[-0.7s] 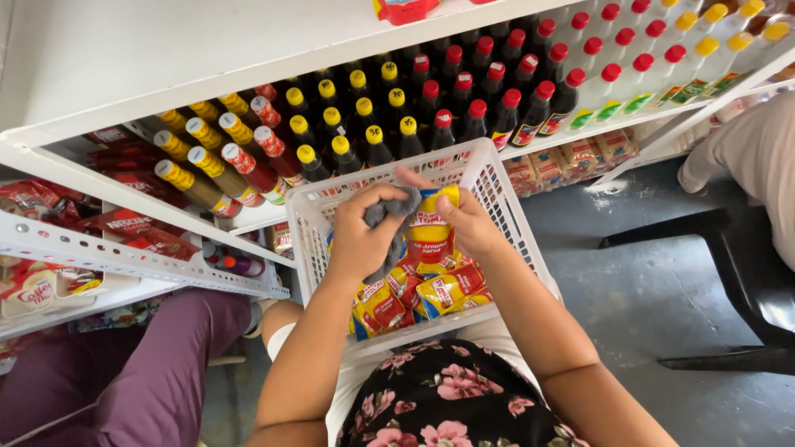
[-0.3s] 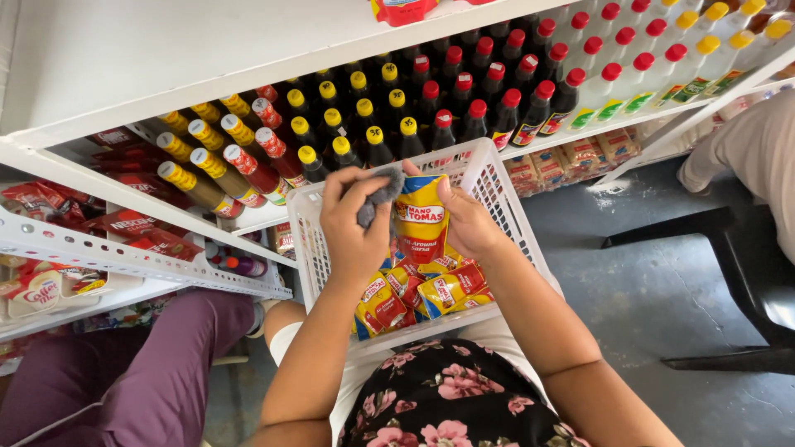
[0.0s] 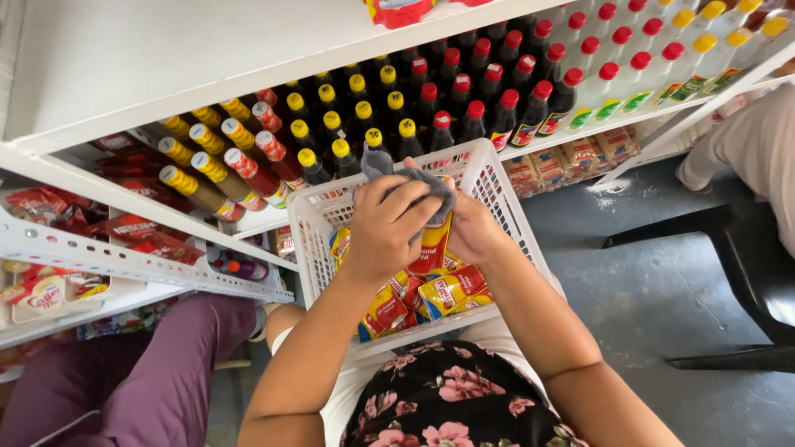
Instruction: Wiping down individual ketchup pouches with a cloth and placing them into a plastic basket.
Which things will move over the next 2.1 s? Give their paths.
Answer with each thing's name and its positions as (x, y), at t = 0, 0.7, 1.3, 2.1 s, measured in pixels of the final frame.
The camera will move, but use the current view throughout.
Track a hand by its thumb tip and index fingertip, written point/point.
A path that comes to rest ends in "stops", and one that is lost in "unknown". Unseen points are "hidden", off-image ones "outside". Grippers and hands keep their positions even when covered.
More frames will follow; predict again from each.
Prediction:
yellow and red sauce pouch: (430, 233) (446, 221) (450, 248) (461, 237)
gray cloth: (412, 184) (423, 216) (444, 206) (438, 203)
left hand: (424, 215)/(438, 195) (422, 224)/(421, 204) (443, 219)/(456, 194) (429, 219)/(450, 201)
right hand: (441, 182)/(410, 163) (474, 153)/(437, 176) (434, 183)/(406, 169) (497, 160)/(455, 196)

